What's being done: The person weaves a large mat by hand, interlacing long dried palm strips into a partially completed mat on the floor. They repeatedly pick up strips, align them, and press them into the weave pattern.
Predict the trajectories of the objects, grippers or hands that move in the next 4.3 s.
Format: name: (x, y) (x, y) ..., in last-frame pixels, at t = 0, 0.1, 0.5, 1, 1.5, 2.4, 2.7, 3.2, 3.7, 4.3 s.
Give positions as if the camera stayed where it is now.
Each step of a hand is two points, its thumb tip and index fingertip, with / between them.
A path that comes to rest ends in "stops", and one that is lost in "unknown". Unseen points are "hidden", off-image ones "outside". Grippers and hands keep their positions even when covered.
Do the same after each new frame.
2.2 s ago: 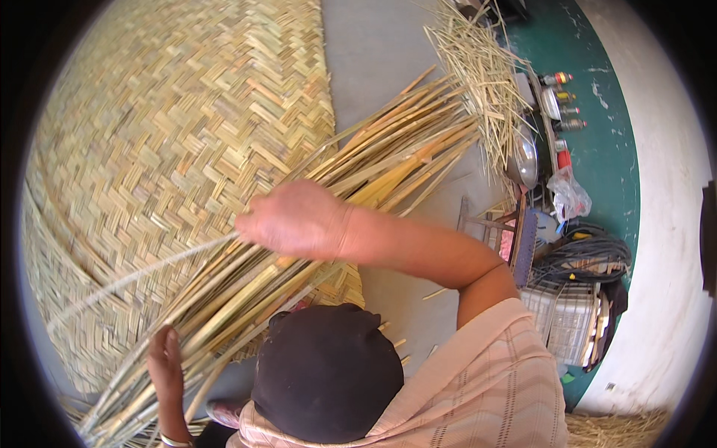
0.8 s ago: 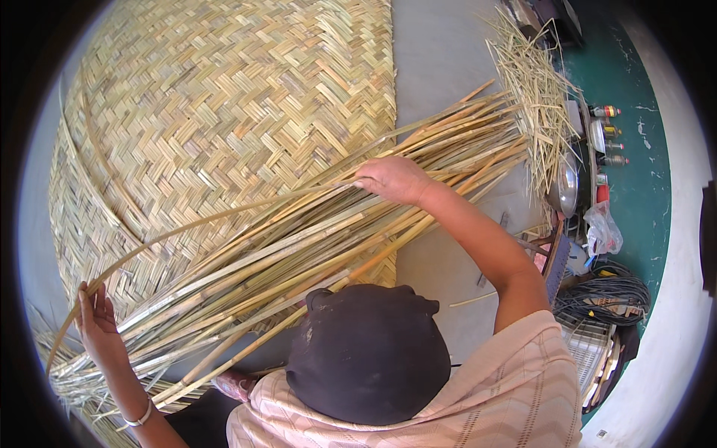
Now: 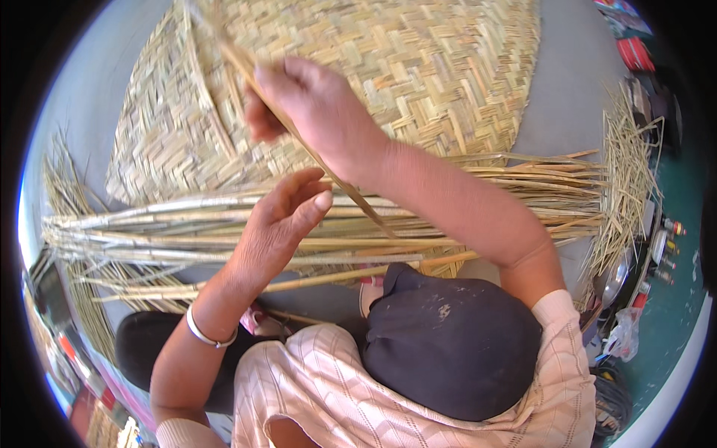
long pale palm strip: (241, 65) (248, 90) (242, 55) (245, 29) (199, 34) (165, 55) (183, 55) (202, 44) (185, 66) (175, 70)
left hand: (326, 191)/(321, 175) (320, 190)/(329, 181) (301, 201)/(313, 216) (303, 195)/(318, 208) (265, 198)/(284, 200) (67, 185)/(67, 175) (78, 196)/(75, 187) (92, 191)/(88, 181) (98, 189)/(94, 181) (100, 192)/(96, 182)
right hand: (266, 68)/(256, 101) (228, 35)/(214, 67) outside/(276, 19) (375, 11)/(351, 17) (186, 73)/(198, 79) (178, 110)/(185, 108) (192, 110)/(197, 110) (201, 104)/(205, 104) (202, 122)/(207, 120) (191, 113)/(196, 111)

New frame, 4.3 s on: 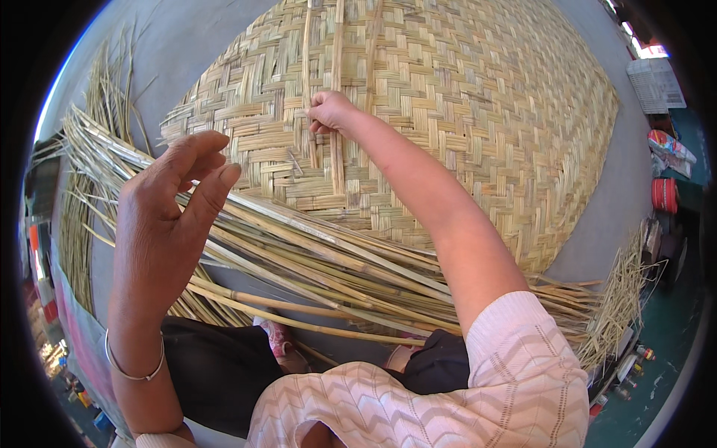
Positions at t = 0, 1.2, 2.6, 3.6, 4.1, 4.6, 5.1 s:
long pale palm strip: (307, 56) (321, 37) stops
wide pale palm strip: (337, 65) (338, 28) (339, 56) stops
long tan palm strip: hidden hidden hidden (324, 234) (402, 247) (474, 200) (456, 219)
left hand: (230, 170)/(218, 145) (277, 237)/(260, 193) (248, 251)/(238, 232) (255, 213)/(257, 198) (219, 173)/(205, 163) (223, 176)/(196, 183) (327, 246)/(316, 251)
right hand: (303, 113)/(308, 113) (330, 197)/(334, 180) (403, 292)/(402, 272) (402, 298)/(406, 284) (412, 284)/(404, 261) (513, 225)/(500, 219) (451, 212)/(435, 215)

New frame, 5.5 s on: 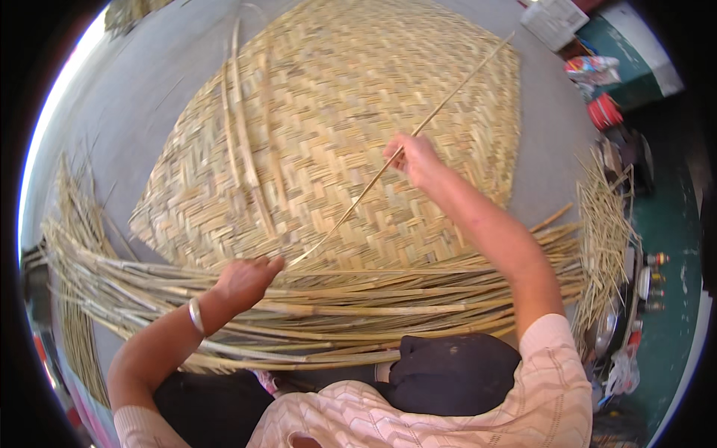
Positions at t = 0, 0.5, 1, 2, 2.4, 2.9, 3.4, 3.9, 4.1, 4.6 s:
thin tan palm strip: (270, 118) (266, 115) (255, 122) (262, 127) stops
long tan palm strip: (375, 179) (213, 148) (206, 149) (303, 173) (320, 175) (325, 173) (318, 179) (315, 181) (313, 181) (301, 187)
left hand: (263, 277)/(275, 267) (230, 185)/(229, 183) (219, 172)/(221, 169) (231, 200)/(226, 211) (238, 205)/(226, 214) (213, 214)/(202, 222) (222, 213)/(210, 222) (228, 214)/(214, 224) (228, 214)/(214, 225) (189, 237)/(181, 230)
right hand: (388, 134)/(386, 142) (265, 155)/(274, 146) (268, 137)/(267, 147) (348, 142)/(351, 145) (363, 151)/(366, 153) (366, 154)/(364, 156) (377, 156)/(378, 158) (374, 159)/(375, 167) (336, 179)/(338, 172) (310, 212)/(306, 187)

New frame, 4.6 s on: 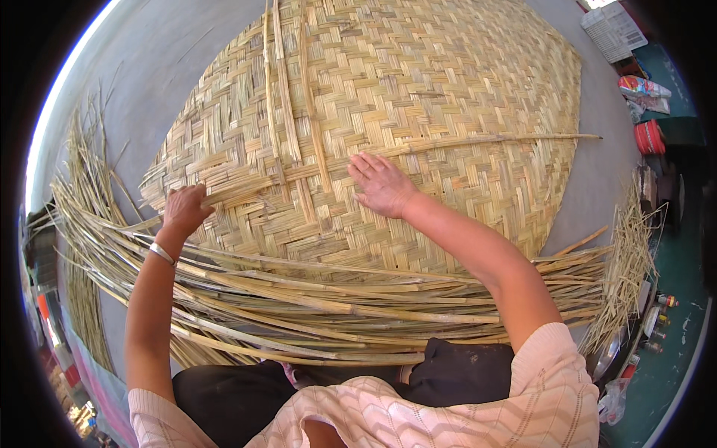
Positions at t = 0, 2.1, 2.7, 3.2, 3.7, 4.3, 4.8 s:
long tan palm strip: (347, 164) (327, 157) (339, 158) (336, 170) (338, 173) (333, 168) (353, 149)
right hand: (355, 194)/(352, 164) (355, 178)/(349, 156) (374, 150)/(370, 145) (361, 161)/(373, 157) (366, 167)/(370, 162) (359, 179)/(356, 170) (379, 315)/(373, 311)

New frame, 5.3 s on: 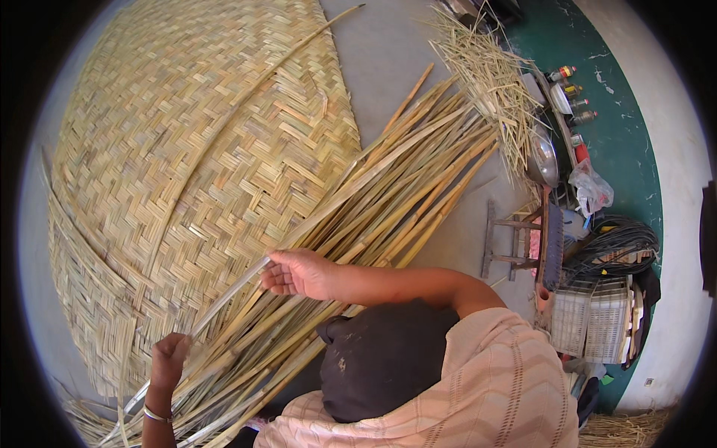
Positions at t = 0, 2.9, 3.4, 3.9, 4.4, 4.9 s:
long split golden palm strip: (274, 253) (150, 251) hidden (82, 316) (130, 201) (168, 163)
right hand: (271, 252)/(268, 269) (140, 245)/(149, 249) unknown

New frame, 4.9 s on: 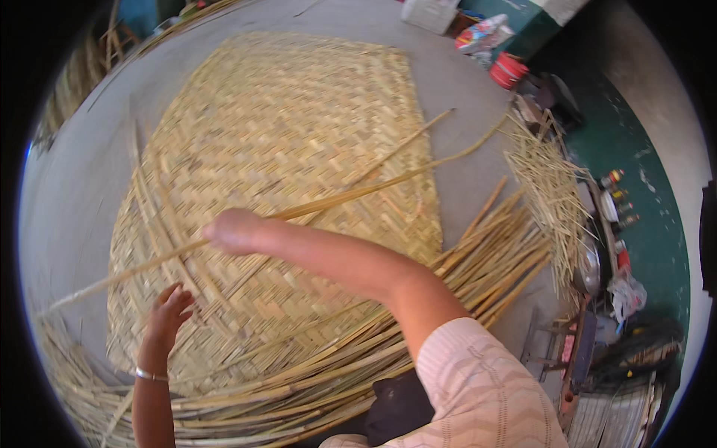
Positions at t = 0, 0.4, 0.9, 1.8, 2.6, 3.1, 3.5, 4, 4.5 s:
long pale palm strip: (146, 224) (147, 224) (143, 218) (142, 224) (147, 239) stops
long split golden palm strip: (286, 214) (211, 211) (212, 223) (213, 264) (221, 276) (212, 274) (216, 272) (218, 273) (228, 285)
left hand: (175, 288)/(179, 284) (178, 267)/(175, 265) (169, 254)/(179, 259) (166, 283)/(164, 277) (140, 307)/(144, 317) (146, 327)/(152, 329) (164, 307)/(165, 309) (175, 305)/(168, 314) (188, 319)/(181, 327)
right hand: (219, 245)/(218, 245) (233, 229)/(232, 225) (225, 247)/(227, 239) (232, 256)/(240, 257) (246, 259)/(259, 257) (247, 246)/(256, 243) (247, 247)/(258, 240) (224, 266)/(238, 258) (234, 277)/(246, 269)

